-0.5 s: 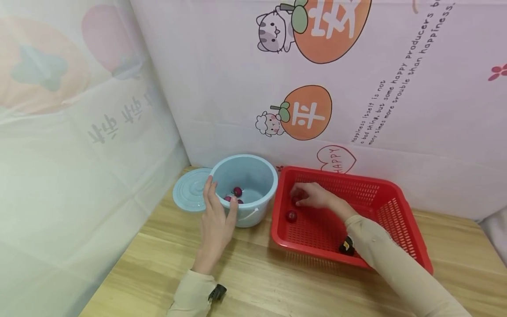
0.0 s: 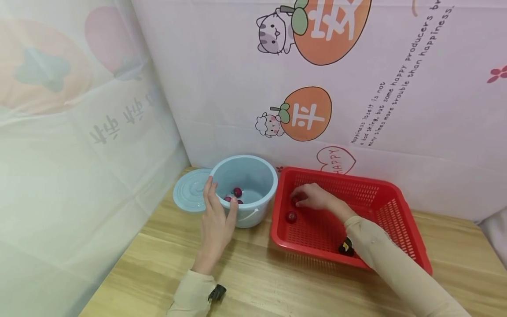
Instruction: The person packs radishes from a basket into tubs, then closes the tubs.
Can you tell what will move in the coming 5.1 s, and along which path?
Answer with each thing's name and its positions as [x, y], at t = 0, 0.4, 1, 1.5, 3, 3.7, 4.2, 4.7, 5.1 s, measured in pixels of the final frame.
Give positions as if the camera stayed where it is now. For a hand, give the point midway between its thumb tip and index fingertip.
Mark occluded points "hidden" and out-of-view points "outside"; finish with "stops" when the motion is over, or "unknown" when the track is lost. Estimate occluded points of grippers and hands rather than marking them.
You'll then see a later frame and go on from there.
small red radish: [295, 201] [292, 193] [292, 176] [290, 169] [250, 178] [248, 184] [247, 186] [255, 198] [255, 198]
right hand: [297, 202] [294, 193] [297, 178] [295, 170] [257, 177] [255, 183] [254, 186] stops

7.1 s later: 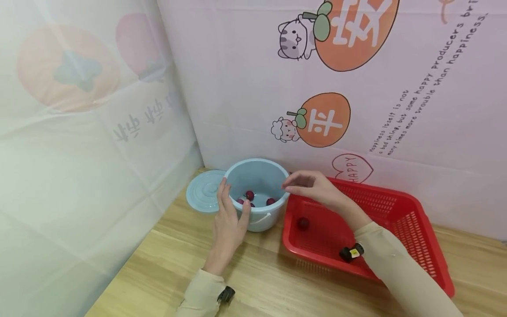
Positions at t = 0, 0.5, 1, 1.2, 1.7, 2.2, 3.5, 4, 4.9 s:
small red radish: [303, 223] [303, 223] [303, 223] [303, 223] [303, 223] [304, 221] [306, 185] [296, 173] [270, 181]
right hand: [291, 188] [320, 191] [316, 207] [312, 214] [311, 222] [307, 224] [310, 188] [299, 177] [276, 185]

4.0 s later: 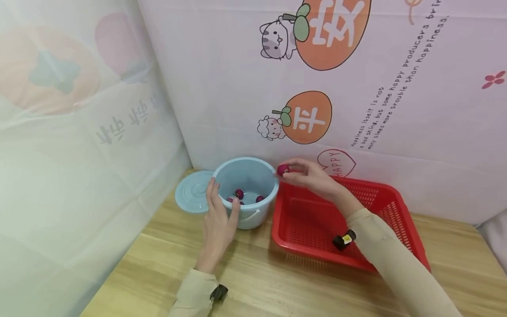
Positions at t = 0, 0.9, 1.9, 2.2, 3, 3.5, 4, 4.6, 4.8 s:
small red radish: [283, 170] [259, 179] [251, 195] stops
round light blue lid: [196, 192] [196, 192] [196, 192] [196, 192] [196, 192] [199, 188] [188, 220] [207, 273] [223, 281]
left hand: [230, 191] [232, 190] [232, 190] [232, 189] [198, 182] [195, 187] [178, 219] [197, 271] [214, 277]
right hand: [285, 174] [263, 182] [258, 183] [264, 190] [246, 214] [222, 236] [228, 240] [239, 261] [247, 269]

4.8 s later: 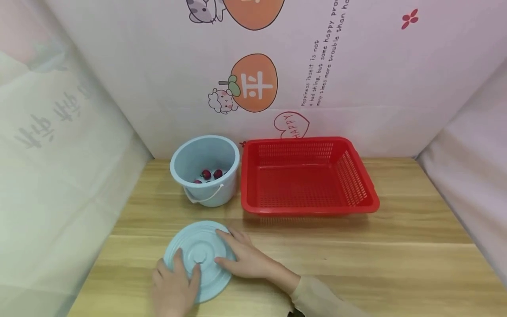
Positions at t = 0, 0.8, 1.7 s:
round light blue lid: [199, 259] [219, 264] [220, 224]
left hand: [191, 258] [208, 267] [207, 223]
right hand: [221, 243] [234, 250] [237, 211]

